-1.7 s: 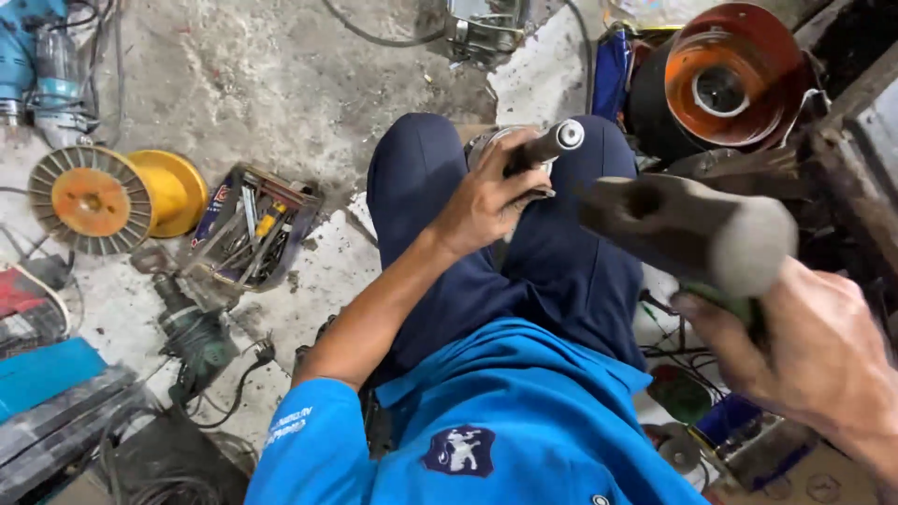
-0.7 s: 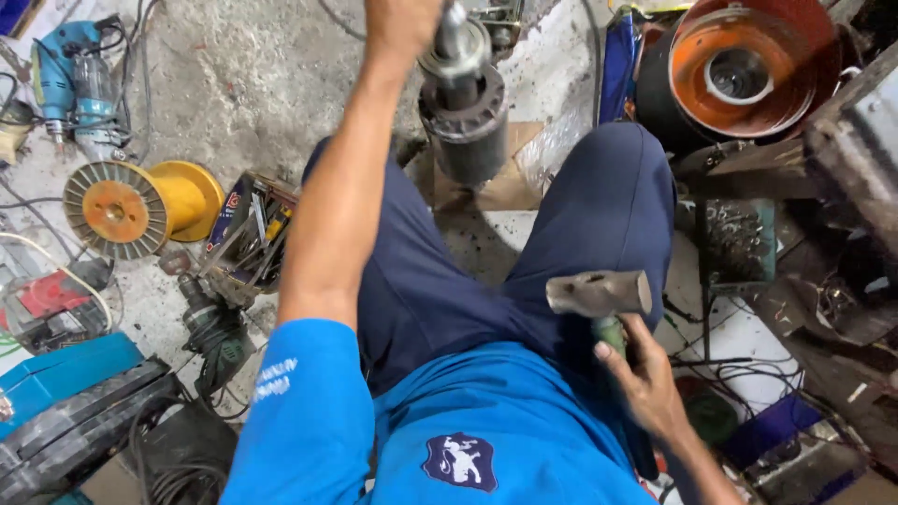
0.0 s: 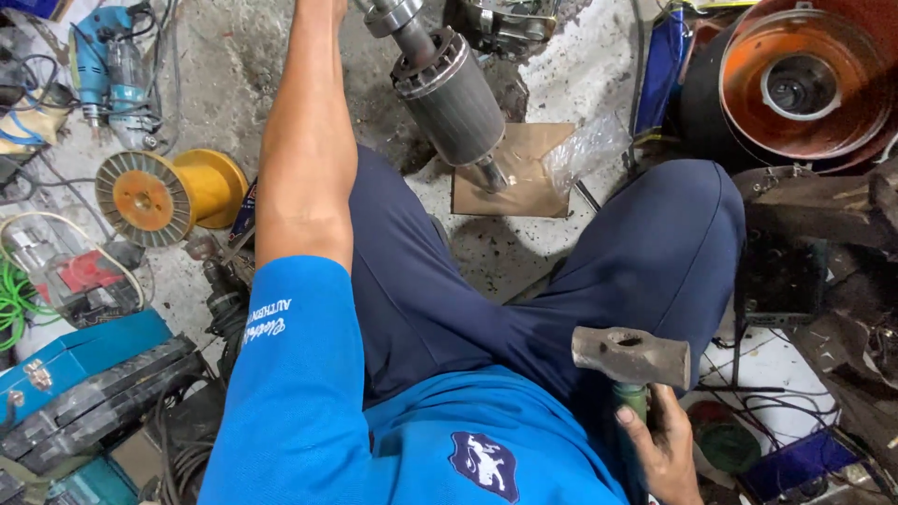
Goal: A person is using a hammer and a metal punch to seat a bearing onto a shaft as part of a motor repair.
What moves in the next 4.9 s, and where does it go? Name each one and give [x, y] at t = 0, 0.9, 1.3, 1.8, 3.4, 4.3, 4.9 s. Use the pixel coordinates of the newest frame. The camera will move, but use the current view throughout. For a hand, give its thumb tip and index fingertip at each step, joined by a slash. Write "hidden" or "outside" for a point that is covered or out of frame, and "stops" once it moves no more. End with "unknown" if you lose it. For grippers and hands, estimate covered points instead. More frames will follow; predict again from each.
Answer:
sledge hammer with green handle: [630, 393] [629, 368] [632, 361] [634, 356] [639, 400] [633, 386] [634, 355]
motor rotor with shaft and bearing: [432, 70] [459, 134] [475, 169] [511, 194] [389, 124] [396, 147] [471, 167]
flat metal punch: hidden [362, 21] [415, 112] [475, 156] hidden hidden [374, 122]
left hand: [444, 47]/[434, 42] [397, 17]/[413, 14] [471, 132]/[466, 98] [529, 179]/[504, 166] [227, 24]/[229, 30] [223, 43]/[231, 55] [417, 115]/[402, 95]
right hand: [621, 413]/[628, 374] [622, 393]/[626, 346] [623, 386]/[628, 337] [625, 381]/[631, 332] [639, 423]/[634, 380] [634, 409]/[626, 377] [630, 381]/[625, 339]

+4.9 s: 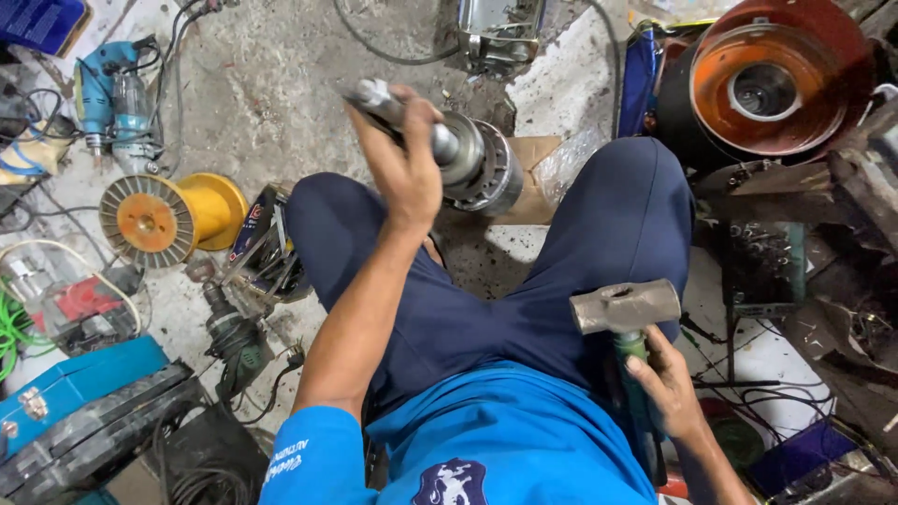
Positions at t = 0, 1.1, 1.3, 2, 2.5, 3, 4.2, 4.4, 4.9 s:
sledge hammer with green handle: [630, 341] [608, 307] [605, 270] [608, 248] [604, 243] [603, 235] [595, 228] stops
motor rotor with shaft and bearing: [467, 157] [548, 184] [550, 185] [526, 181] [519, 181] [517, 179] [498, 192] stops
flat metal punch: [376, 115] [528, 169] [532, 168] [472, 134] [488, 168] [484, 182] [410, 140] [392, 119] [545, 148]
left hand: [416, 107]/[402, 90] [552, 185]/[560, 147] [551, 185]/[566, 150] [504, 142]/[528, 140] [541, 175]/[534, 133] [537, 171]/[520, 135] [414, 126]/[434, 126] [402, 108]/[420, 84] [550, 152]/[564, 153]
right hand: [628, 366]/[621, 327] [591, 333]/[601, 292] [591, 301]/[598, 262] [591, 278]/[598, 238] [586, 271]/[592, 234] [592, 260]/[595, 226] [582, 256]/[583, 224] stops

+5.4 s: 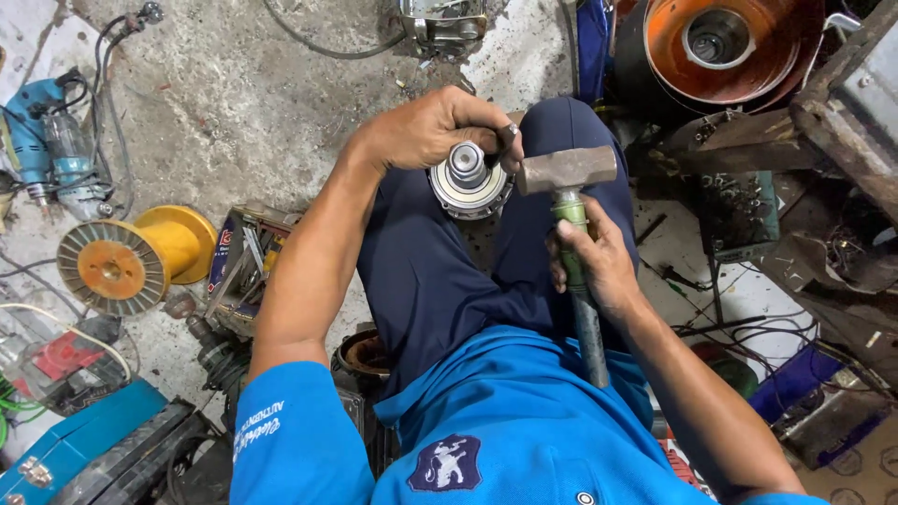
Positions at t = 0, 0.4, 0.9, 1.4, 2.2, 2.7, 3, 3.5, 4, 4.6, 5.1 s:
sledge hammer with green handle: [568, 206] [633, 198] [628, 151] [753, 105] [716, 218] [625, 266] [620, 266] [610, 260] [607, 260] stops
motor rotor with shaft and bearing: [470, 182] [470, 182] [470, 182] [470, 182] [470, 182] [476, 184] [472, 177] [451, 171] [489, 165] [476, 182] [476, 182]
flat metal punch: [507, 143] [507, 142] [503, 145] [516, 149] [386, 91] [446, 165] [454, 220] [375, 194] [454, 182] [509, 99] [520, 131]
left hand: [499, 150]/[520, 150] [499, 139]/[519, 154] [491, 155]/[513, 159] [494, 160]/[517, 162] [429, 127]/[425, 112] [485, 186]/[500, 149] [499, 219]/[501, 170] [461, 170]/[410, 159] [546, 182]/[478, 173] [524, 95]/[531, 88] [512, 150]/[535, 146]
right hand: [563, 228]/[557, 199] [611, 220]/[626, 169] [626, 210]/[638, 120] [647, 235]/[667, 144] [696, 264]/[728, 225] [618, 292]/[618, 256] [618, 286]/[616, 258] [605, 280]/[605, 255] [602, 280]/[602, 252] [598, 284]/[597, 251] [594, 280]/[592, 252]

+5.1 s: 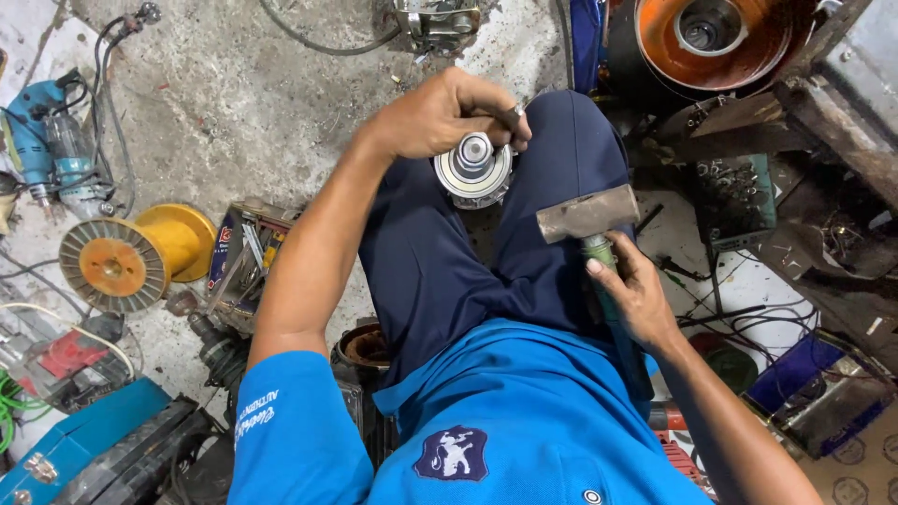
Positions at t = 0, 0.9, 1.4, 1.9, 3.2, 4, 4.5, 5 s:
sledge hammer with green handle: [596, 248] [650, 215] [615, 172] [625, 182] [577, 268] [580, 263] [572, 265] [571, 269]
flat metal punch: [511, 118] [506, 141] [499, 147] hidden [439, 152] [417, 151] [413, 142] [448, 67]
left hand: [504, 137]/[526, 133] [487, 147]/[513, 154] [489, 153]/[505, 158] [477, 159]/[502, 157] [483, 170]/[498, 130] [492, 142]/[455, 120] [492, 168]/[456, 131] [453, 64]/[464, 53]
right hand: [590, 267]/[588, 240] [624, 248]/[652, 175] [600, 214]/[621, 148] [673, 231]/[700, 193] [575, 281]/[572, 258] [581, 282]/[577, 258] [571, 283]/[565, 256] [569, 286]/[565, 260]

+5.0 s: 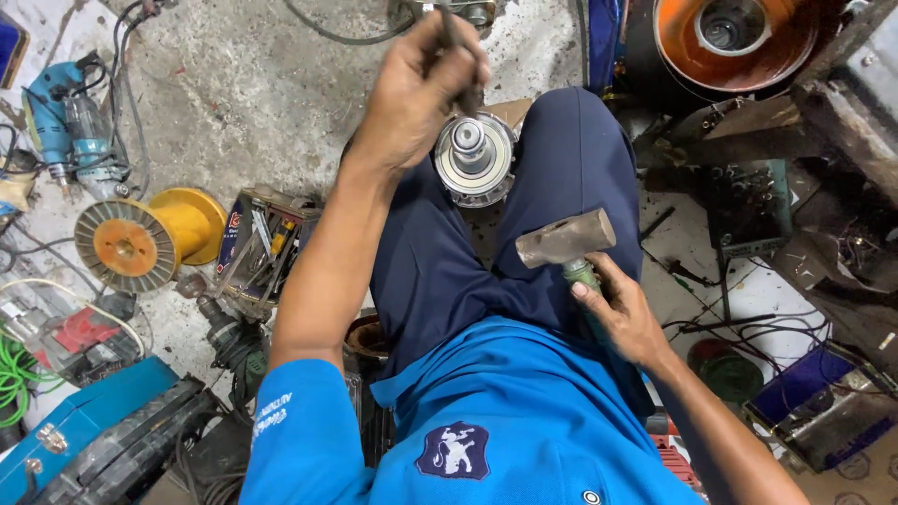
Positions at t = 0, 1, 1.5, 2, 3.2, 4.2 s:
sledge hammer with green handle: [578, 272] [622, 254] [621, 178] [635, 193] [609, 266] [596, 259]
motor rotor with shaft and bearing: [473, 156] [473, 156] [473, 156] [473, 156] [460, 175] [471, 155]
flat metal punch: [459, 63] [521, 141] [508, 148] [496, 152] [425, 220] hidden
left hand: [465, 60]/[476, 48] [505, 160]/[518, 166] [495, 163]/[514, 168] [478, 163]/[498, 169] [475, 216]/[476, 173] [478, 154]/[470, 106]
right hand: [575, 289]/[573, 262] [605, 275]/[619, 232] [620, 222]/[642, 148] [641, 246]/[653, 168] [611, 280]/[602, 256] [598, 273]/[590, 252]

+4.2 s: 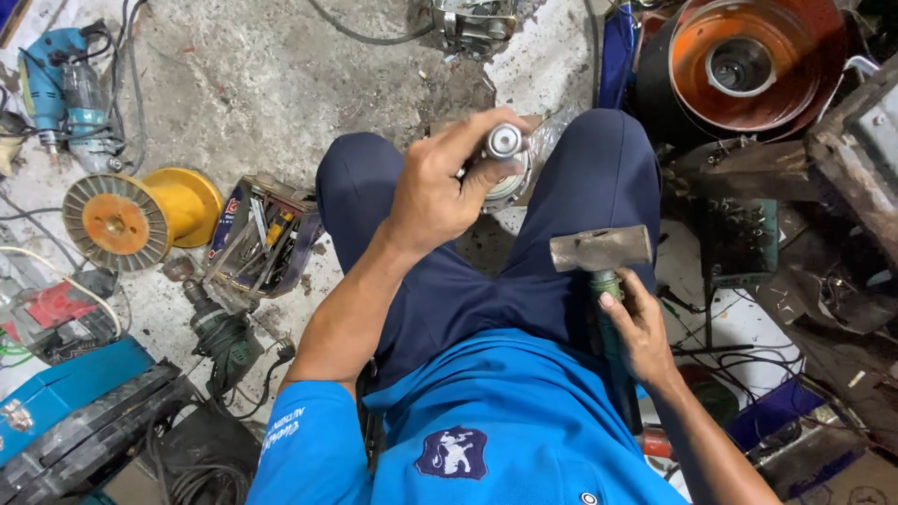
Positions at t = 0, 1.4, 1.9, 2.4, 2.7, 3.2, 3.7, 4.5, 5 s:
flat metal punch: hidden [462, 134] [415, 230] [468, 273] [471, 277] [473, 297] [547, 290] [528, 284] [498, 97]
left hand: [521, 172]/[520, 124] [435, 71]/[471, 67] [435, 172]/[426, 153] [468, 198]/[454, 184] [468, 200]/[457, 191] [418, 240]/[464, 250] [493, 219]/[535, 234] [544, 282]/[547, 281] [510, 103]/[520, 95]
right hand: [606, 296]/[599, 274] [593, 296]/[589, 272] [596, 293]/[589, 266] [594, 295]/[589, 266] [594, 295]/[589, 264] [568, 323]/[583, 274] [564, 328]/[595, 284] [570, 312]/[597, 261] [572, 300]/[584, 260]

